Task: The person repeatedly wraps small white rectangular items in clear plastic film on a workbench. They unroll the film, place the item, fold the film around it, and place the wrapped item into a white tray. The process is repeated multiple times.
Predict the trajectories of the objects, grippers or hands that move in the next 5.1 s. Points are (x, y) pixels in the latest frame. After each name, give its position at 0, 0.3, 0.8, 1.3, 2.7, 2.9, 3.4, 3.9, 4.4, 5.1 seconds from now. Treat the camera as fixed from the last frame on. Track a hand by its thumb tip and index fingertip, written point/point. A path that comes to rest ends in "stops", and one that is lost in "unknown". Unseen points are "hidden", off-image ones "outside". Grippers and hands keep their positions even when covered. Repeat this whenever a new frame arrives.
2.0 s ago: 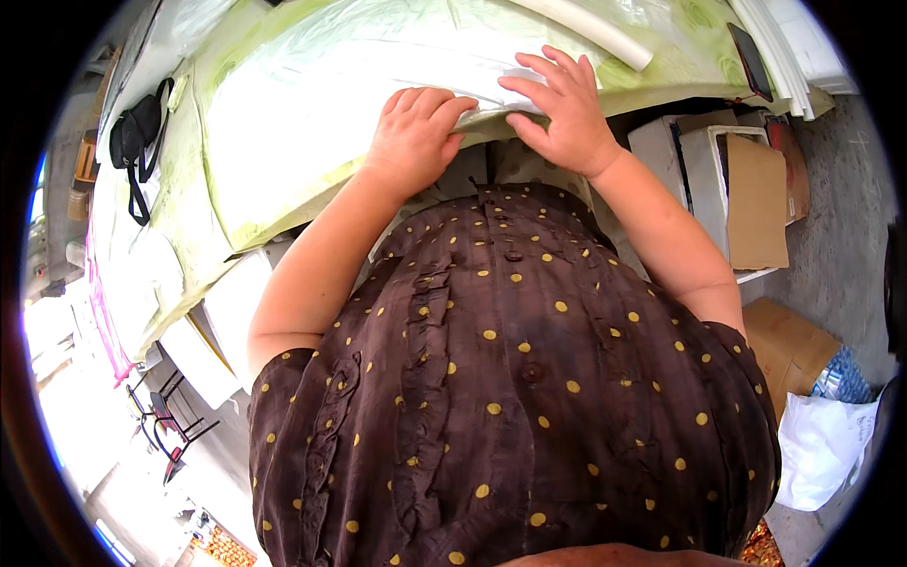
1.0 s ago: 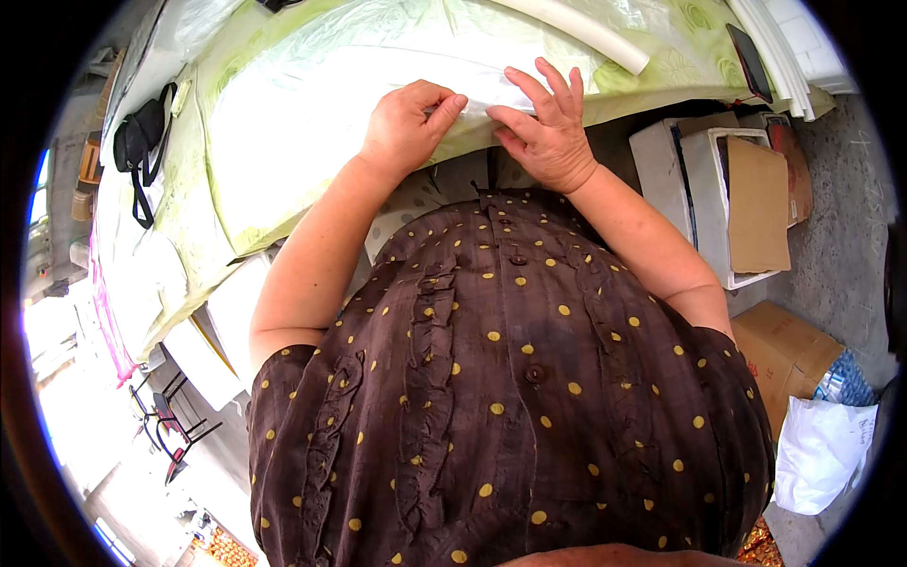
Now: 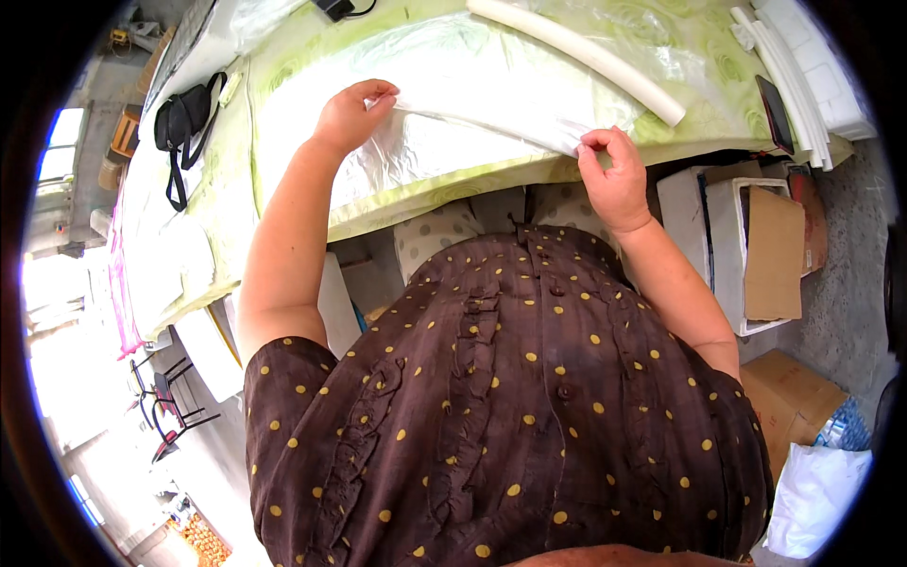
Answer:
folded white plastic-wrapped packet: (489, 120) (493, 112) (494, 109) (515, 115) (481, 183) (486, 187) (473, 135) (467, 116) (474, 124) (504, 153)
left hand: (391, 100)/(393, 94) (401, 82)/(396, 63) (465, 118)/(443, 84) (465, 104)/(431, 75) (457, 185)/(481, 136) (460, 179)/(484, 138) (464, 167)/(446, 105) (466, 158)/(450, 107) (495, 156)/(474, 103) (474, 164)/(492, 130)
right hand: (582, 149)/(586, 143) (581, 146)/(591, 131) (585, 150)/(591, 132) (578, 157)/(573, 135) (505, 245)/(494, 225) (532, 231)/(504, 182) (496, 139)/(497, 136) (489, 111)/(497, 95) (490, 124)/(494, 111) (540, 170)/(519, 146)

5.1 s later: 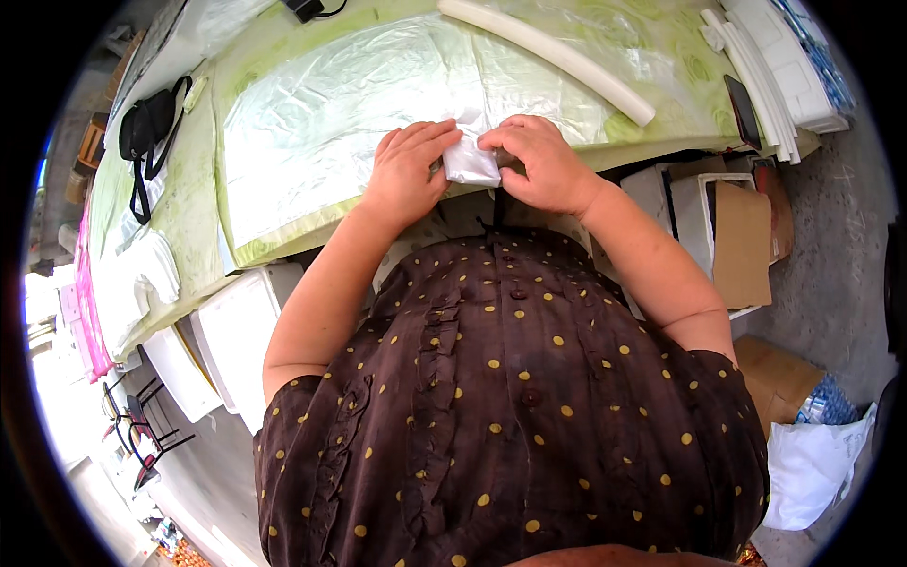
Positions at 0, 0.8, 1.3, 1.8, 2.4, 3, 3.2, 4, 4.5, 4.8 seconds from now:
folded white plastic-wrapped packet: (471, 156) (464, 117) (472, 115) (472, 116) (468, 227) (454, 223) (320, 265) (271, 341) hidden hidden
left hand: (441, 168)/(458, 133) (447, 137)/(438, 134) (470, 138)/(465, 94) (475, 195)/(473, 160) (458, 203)/(468, 195) (434, 231)/(435, 222) (302, 279)/(301, 267) (277, 335)/(274, 330) stops
right hand: (507, 172)/(486, 149) (494, 135)/(501, 132) (495, 132)/(498, 123) (492, 130)/(479, 93) (473, 203)/(469, 181) (480, 194)/(476, 183) (480, 201)/(473, 192) (474, 209)/(466, 201) (477, 211)/(470, 203) (497, 204)/(491, 193)

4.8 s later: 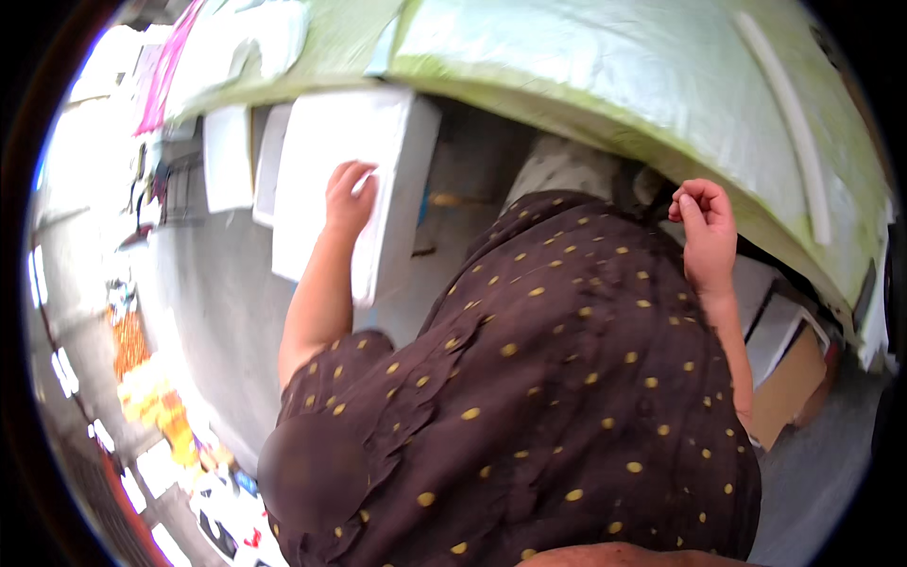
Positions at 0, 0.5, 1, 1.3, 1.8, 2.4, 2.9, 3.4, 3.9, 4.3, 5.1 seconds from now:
long white roll: (796, 116) (774, 110) (747, 123) (730, 138) (719, 130) (719, 130) (719, 130) (719, 130) (708, 122) (726, 123) (714, 113)
clear plastic film sheet: (807, 163) (807, 163) (807, 163) (807, 163) (806, 186) (807, 173) (813, 155) (739, 91) (785, 107) stops
left hand: (366, 176)/(368, 167) (488, 118)/(493, 107) (727, 166)/(747, 147) (742, 169)/(755, 150) (762, 166)/(752, 151) (772, 143)/(761, 133) (791, 66)/(782, 57) outside (668, 91)/(681, 49) (670, 94)/(682, 50) (698, 103)/(701, 71)
right hand: (686, 199)/(686, 186) (790, 207)/(804, 173) (716, 207)/(744, 177) (770, 233)/(790, 214) (742, 246)/(746, 231) (801, 159)/(827, 145) (802, 156)/(820, 130) (804, 157)/(816, 141) (767, 166)/(779, 146) (647, 238)/(658, 194) (670, 185)/(693, 141)

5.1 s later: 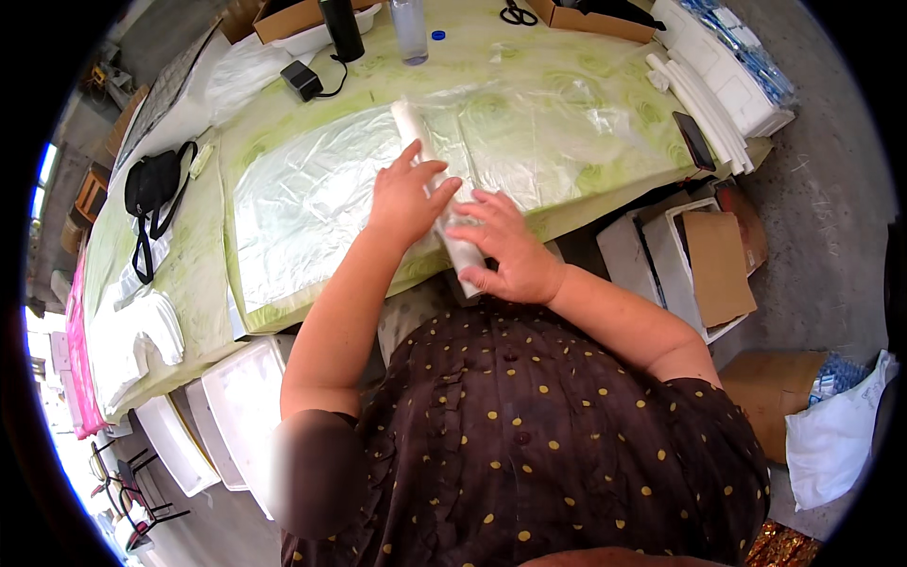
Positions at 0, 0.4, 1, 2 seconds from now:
long white roll: (442, 203) (394, 210) (390, 210) (377, 215)
clear plastic film sheet: (475, 149) (427, 165) (422, 173) (408, 177)
left hand: (448, 190)/(436, 163) (396, 217)/(388, 186) (393, 219)/(383, 187) (369, 225)/(367, 192)
right hand: (464, 274)/(452, 230) (461, 161)/(460, 127) (398, 173)/(392, 141) (443, 142)/(452, 116)

